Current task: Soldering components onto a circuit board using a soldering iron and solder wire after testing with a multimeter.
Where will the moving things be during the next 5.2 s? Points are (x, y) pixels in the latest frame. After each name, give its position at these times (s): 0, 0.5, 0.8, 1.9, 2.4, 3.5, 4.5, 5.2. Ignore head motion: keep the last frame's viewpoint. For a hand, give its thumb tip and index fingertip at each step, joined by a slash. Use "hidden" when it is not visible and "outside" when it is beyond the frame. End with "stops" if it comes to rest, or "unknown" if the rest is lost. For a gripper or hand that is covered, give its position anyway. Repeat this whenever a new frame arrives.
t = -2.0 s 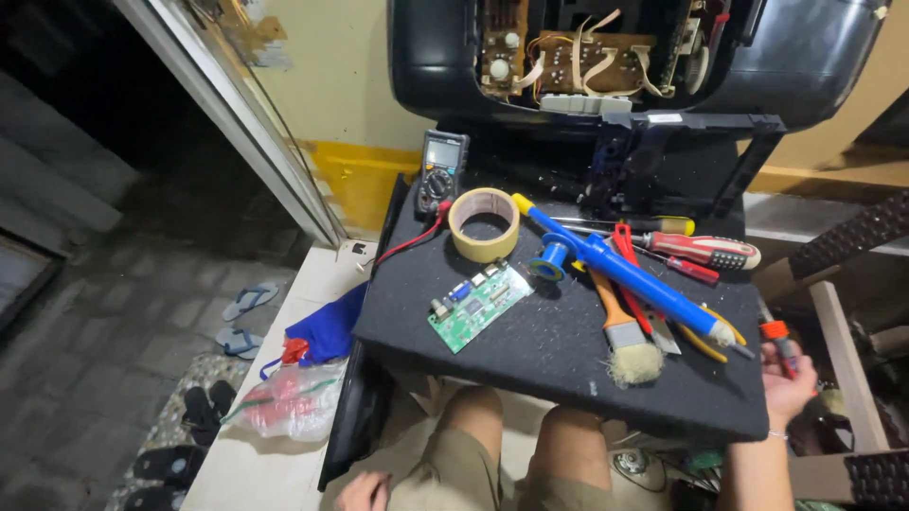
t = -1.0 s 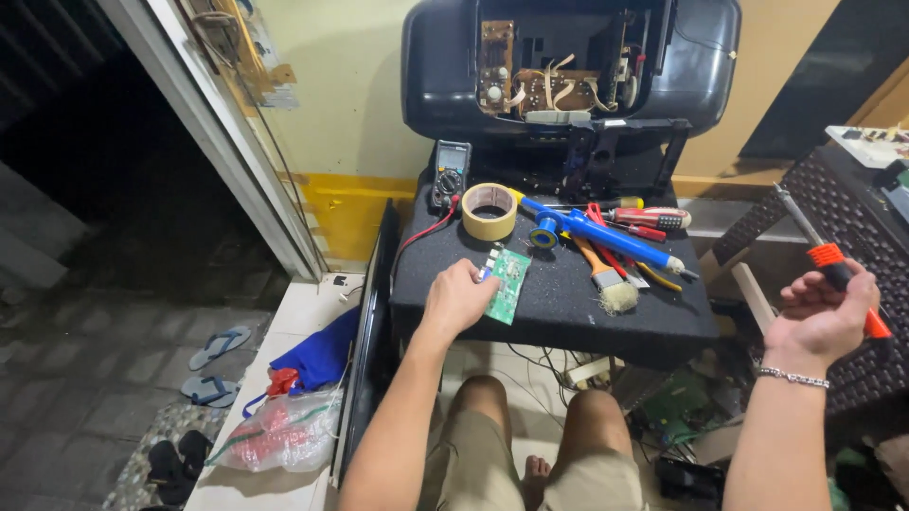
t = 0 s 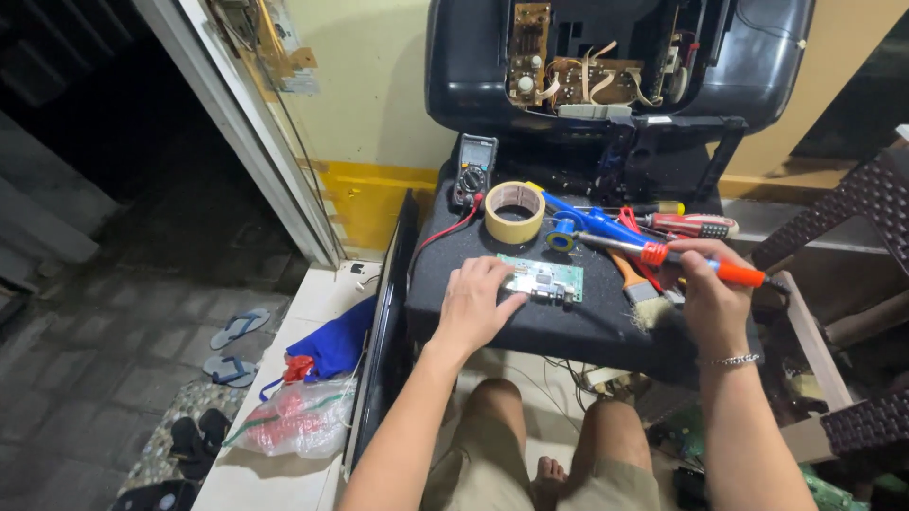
orange-handled soldering iron: (668, 257) (625, 264) (622, 265) (616, 270) stops
left hand: (522, 293)/(511, 269) (515, 290)/(506, 286) stops
right hand: (687, 254)/(675, 249) (640, 258)/(630, 255) (636, 260)/(626, 259) (627, 264)/(619, 263) (623, 268)/(618, 264) stops

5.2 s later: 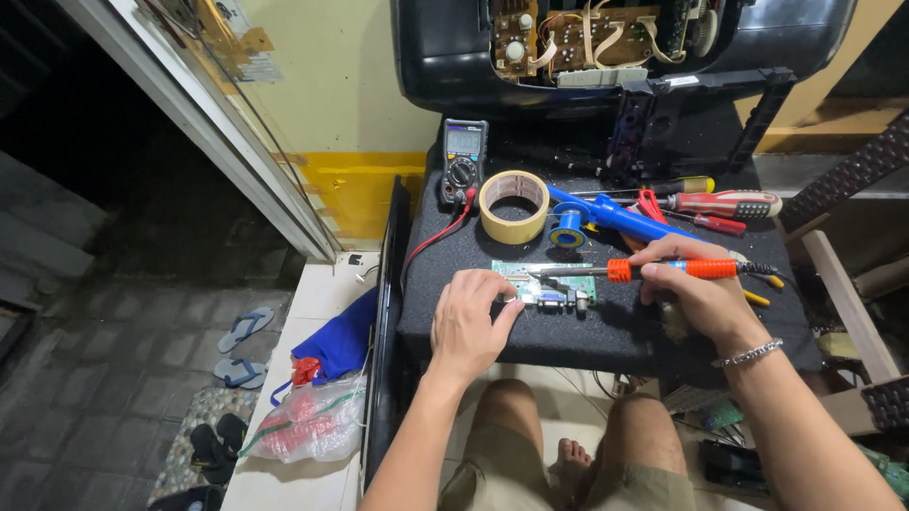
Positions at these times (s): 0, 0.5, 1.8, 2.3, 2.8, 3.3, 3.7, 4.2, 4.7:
small green circuit board: (544, 284) (542, 285) (537, 258) stops
left hand: (519, 304)/(511, 298) (519, 305)/(509, 299) (514, 275)/(503, 266) (513, 280)/(502, 272) (517, 278)/(499, 267) (519, 275)/(489, 240) stops

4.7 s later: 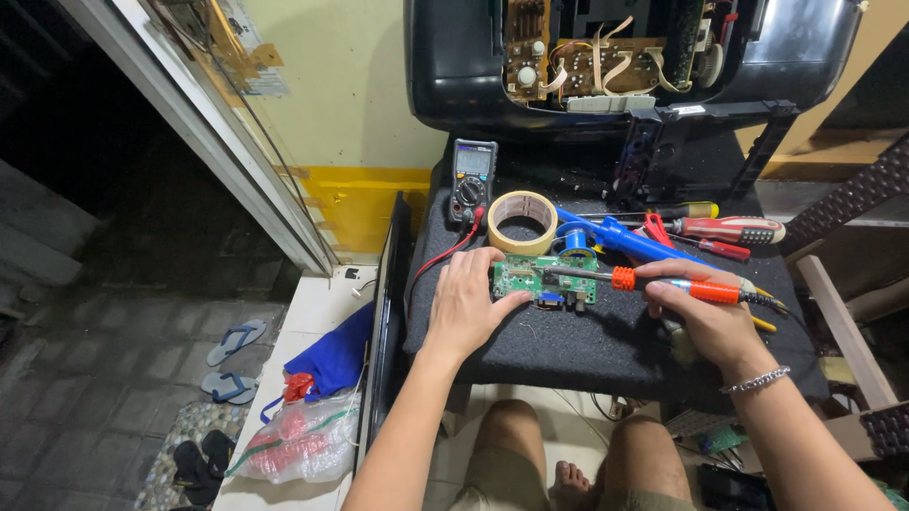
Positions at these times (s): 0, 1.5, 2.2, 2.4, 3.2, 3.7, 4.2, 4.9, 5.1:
left hand: (528, 296)/(499, 264) (520, 291)/(504, 243) stops
right hand: (650, 288)/(639, 277) (669, 283)/(658, 264) (662, 280)/(651, 268) stops

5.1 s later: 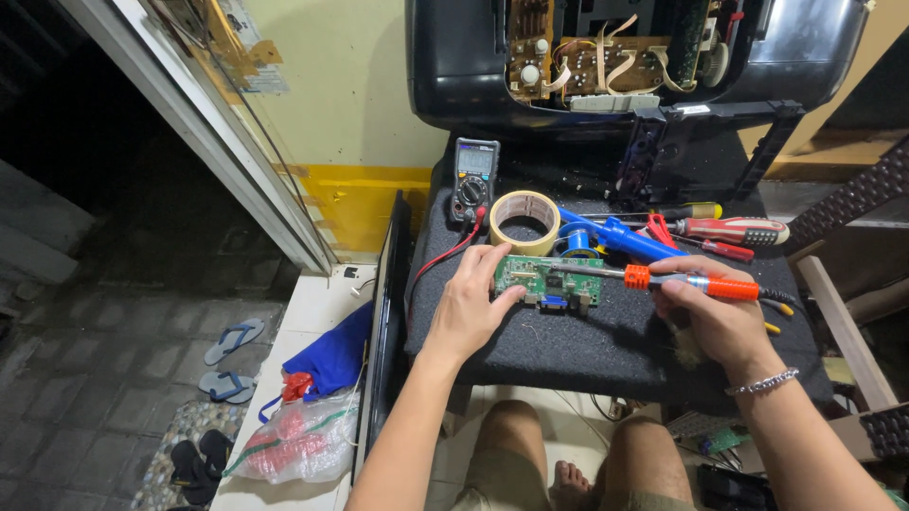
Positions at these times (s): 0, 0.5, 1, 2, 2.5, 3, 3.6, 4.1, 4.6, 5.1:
small green circuit board: (547, 281) (547, 281) (547, 280) (542, 256) stops
left hand: (522, 290)/(509, 247) (522, 291)/(509, 246) (522, 290)/(509, 246) (527, 218)/(524, 201) stops
right hand: (664, 284)/(654, 270) (663, 286)/(652, 274) (673, 285)/(662, 270) (682, 278)/(670, 262) (674, 281)/(664, 267) stops

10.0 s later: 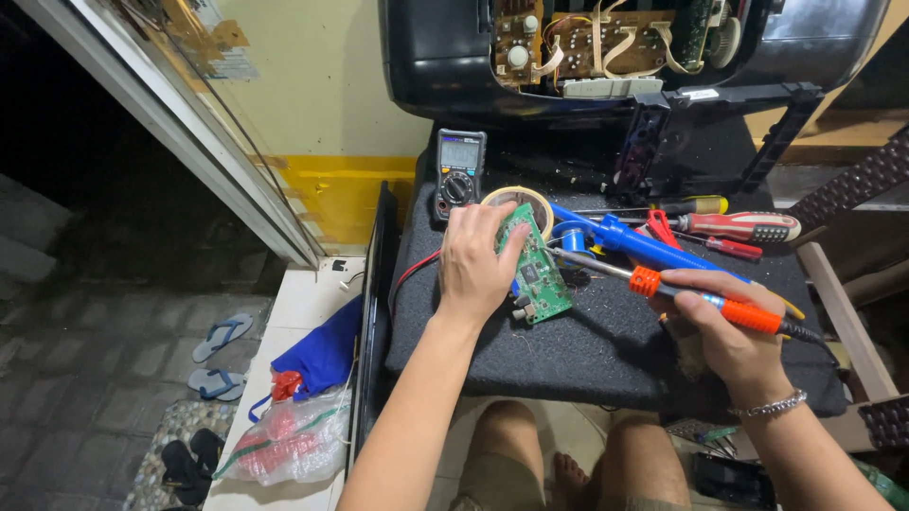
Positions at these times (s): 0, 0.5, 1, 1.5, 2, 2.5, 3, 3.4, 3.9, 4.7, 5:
orange-handled soldering iron: (659, 287) (656, 288) (658, 288) (659, 288) (661, 285) (655, 285) (661, 286) (683, 283) (715, 273) (770, 283) outside
small green circuit board: (533, 265) (533, 266) (533, 265) (534, 264) (534, 264) (533, 264) (534, 264) (533, 268) (537, 316) (518, 319) (518, 319)
left hand: (524, 228)/(513, 207) (524, 228)/(513, 208) (525, 228)/(512, 208) (525, 227)/(513, 208) (524, 227)/(512, 208) (524, 227)/(513, 207) (526, 227)/(513, 208) (522, 228)/(512, 210) (503, 278)/(486, 273) (585, 266)/(571, 237) (593, 275)/(574, 255)
right hand: (680, 293)/(666, 281) (677, 295)/(664, 281) (677, 294)/(664, 281) (678, 294)/(666, 281) (682, 293)/(667, 280) (675, 294)/(663, 280) (681, 292)/(668, 280) (713, 295)/(700, 276) (743, 302)/(728, 271) (797, 310)/(786, 281) outside

